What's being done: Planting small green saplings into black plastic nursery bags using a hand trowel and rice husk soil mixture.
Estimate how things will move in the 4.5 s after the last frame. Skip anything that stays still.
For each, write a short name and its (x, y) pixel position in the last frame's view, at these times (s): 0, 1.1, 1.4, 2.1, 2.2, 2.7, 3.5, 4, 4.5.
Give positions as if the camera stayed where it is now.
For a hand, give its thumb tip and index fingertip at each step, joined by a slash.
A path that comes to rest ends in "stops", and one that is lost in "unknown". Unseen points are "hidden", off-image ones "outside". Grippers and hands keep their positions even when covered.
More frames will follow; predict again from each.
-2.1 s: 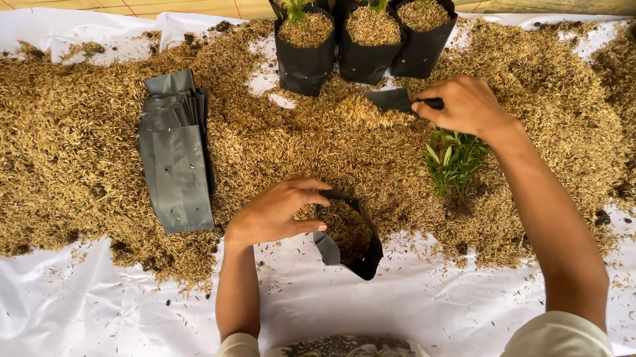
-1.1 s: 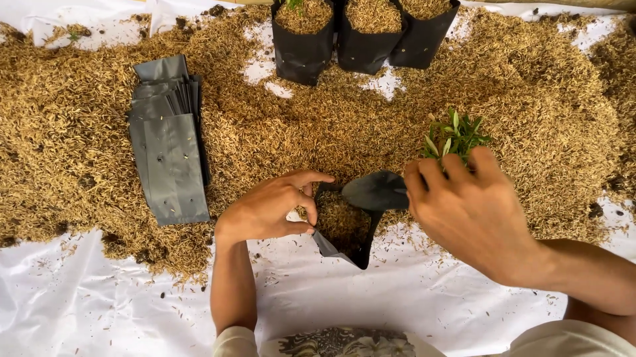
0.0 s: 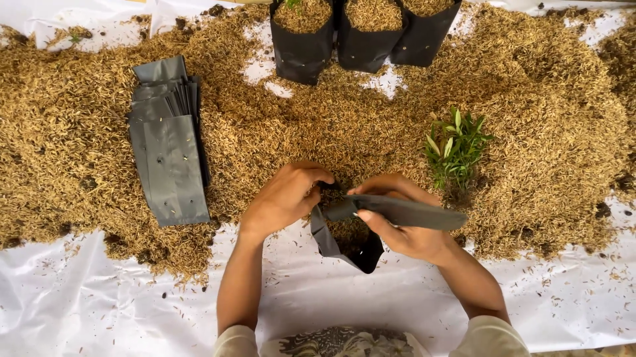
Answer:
dark hand trowel: (396, 211) (358, 221) (362, 212) (341, 204) (359, 190) (413, 191) (400, 194) (421, 184) (410, 156)
left hand: (314, 195)/(332, 181) (311, 196)/(324, 184) (307, 194)/(322, 184) (312, 192)/(326, 184) (311, 195)/(324, 184) (309, 190)/(318, 185) (312, 189)/(327, 185) stops
right hand: (361, 211)/(358, 199) (352, 216)/(349, 213) (365, 214)/(362, 211) (349, 214)/(345, 206) (370, 205)/(355, 193) (443, 203)/(449, 205) (431, 203)/(421, 196) (447, 193)/(451, 184) (430, 166)/(435, 162)

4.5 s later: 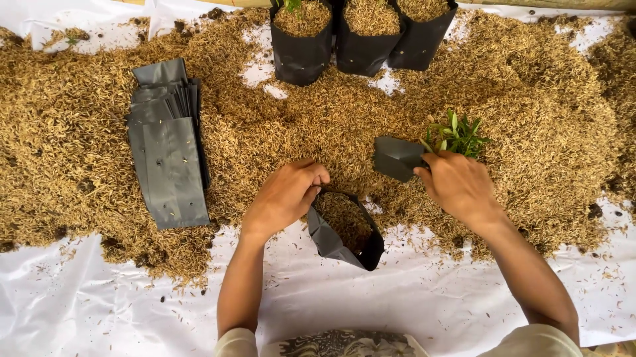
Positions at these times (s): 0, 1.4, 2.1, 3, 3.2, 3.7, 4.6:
dark hand trowel: (405, 159) (384, 129) (387, 132) (386, 179) (409, 170) (425, 182) (398, 209)
open black nursery bag without a sapling: (345, 229) (341, 222) (352, 209) (351, 206) (352, 207) (351, 210) (349, 212)
left hand: (313, 188)/(325, 186) (294, 180)/(298, 165) (342, 243)/(317, 192) (352, 236)/(319, 185) (341, 237)/(317, 186) (342, 237)/(320, 184) (348, 242)/(320, 189)
right hand: (425, 168)/(429, 164) (402, 131)/(403, 127) (409, 134)/(409, 126) (402, 177)/(408, 173) (428, 164)/(414, 157) (396, 189)/(391, 174) (385, 207)/(381, 206)

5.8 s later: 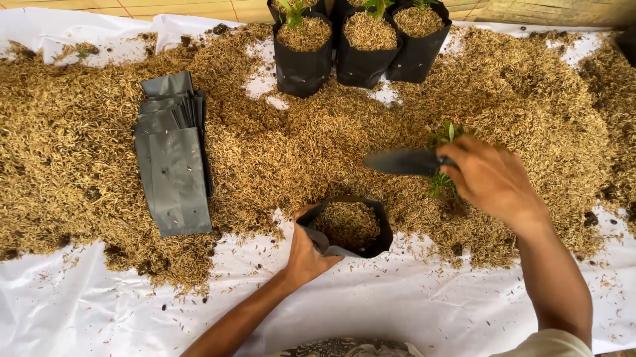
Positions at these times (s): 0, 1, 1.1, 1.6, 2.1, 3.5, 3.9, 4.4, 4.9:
dark hand trowel: (415, 162) (377, 173) (377, 170) (428, 143) (392, 146) (399, 143) (400, 197) (422, 175) (429, 99)
open black nursery bag without a sapling: (346, 227) (353, 220) (355, 218) stops
left hand: (352, 251)/(319, 205) (357, 241)/(324, 199) (360, 240)/(328, 200) (358, 241)/(327, 200) (350, 238)/(329, 204) (353, 243)/(321, 187) (354, 242)/(318, 190) (354, 244)/(319, 191) (353, 243)/(323, 194)
right hand: (448, 161)/(444, 154) (409, 180)/(395, 170) (410, 177)/(396, 166) (460, 137)/(454, 128) (418, 150)/(413, 143) (427, 139)/(418, 132) (420, 184)/(423, 173) (439, 168)/(444, 160) (445, 84)/(450, 82)

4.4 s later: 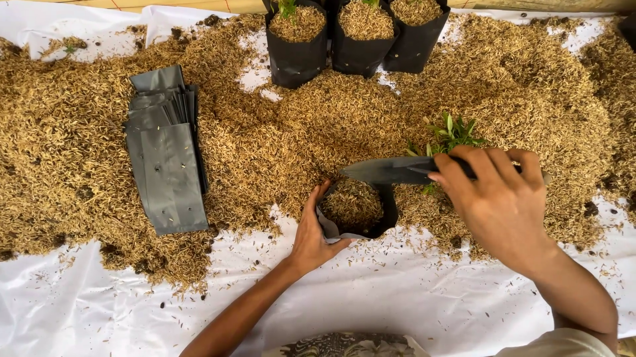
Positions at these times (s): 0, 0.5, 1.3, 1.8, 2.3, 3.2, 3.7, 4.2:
dark hand trowel: (422, 170) (429, 91) (395, 97) (404, 92) (391, 148) (380, 136) (437, 136) (387, 193)
left hand: (354, 239)/(318, 186) (353, 238)/(322, 189) (346, 235)/(323, 192) (344, 237)/(322, 190) (348, 237)/(320, 186) (346, 235)/(319, 174) (327, 175)/(333, 168) (321, 177)/(327, 170)
right hand: (439, 162)/(445, 154) (447, 75)/(452, 72) (408, 97)/(405, 96) (423, 90)/(422, 87) (407, 140)/(400, 136) (399, 133)/(400, 129) (410, 144)/(414, 126) (380, 197)/(373, 193)

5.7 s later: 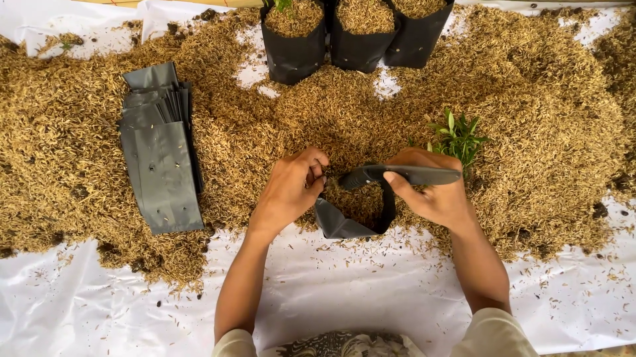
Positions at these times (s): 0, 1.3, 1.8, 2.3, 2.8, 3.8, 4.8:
dark hand trowel: (399, 176) (380, 198) (401, 196) (402, 207) (408, 202) (387, 190) (387, 176)
left hand: (316, 180)/(326, 161) (331, 243)/(321, 213) (335, 240)/(312, 189) (342, 233)/(320, 184) (349, 235)/(318, 175) (353, 235)/(319, 171) (355, 232)/(325, 170)
right hand: (388, 176)/(386, 174) (368, 200)/(363, 197) (391, 199)/(386, 195) (390, 207)/(387, 205) (401, 203)/(401, 203) (380, 188)/(379, 189) (373, 190)/(374, 188)

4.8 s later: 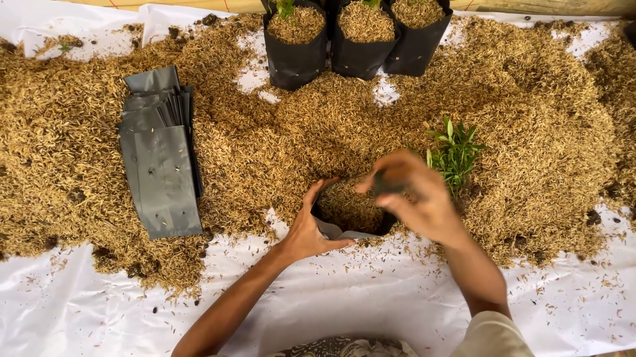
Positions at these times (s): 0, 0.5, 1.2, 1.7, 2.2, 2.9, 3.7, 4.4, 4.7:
dark hand trowel: (390, 184) (372, 75) (401, 90) (385, 80) (377, 76) (342, 82) (307, 92) (358, 98) (396, 102)
right hand: (375, 198)/(376, 196) (401, 79)/(393, 64) (425, 85)/(421, 76) (413, 85)/(407, 72) (407, 84)/(396, 60) (373, 100)/(362, 82) (345, 94)/(328, 81) (391, 94)/(377, 88) (455, 91)/(423, 82)

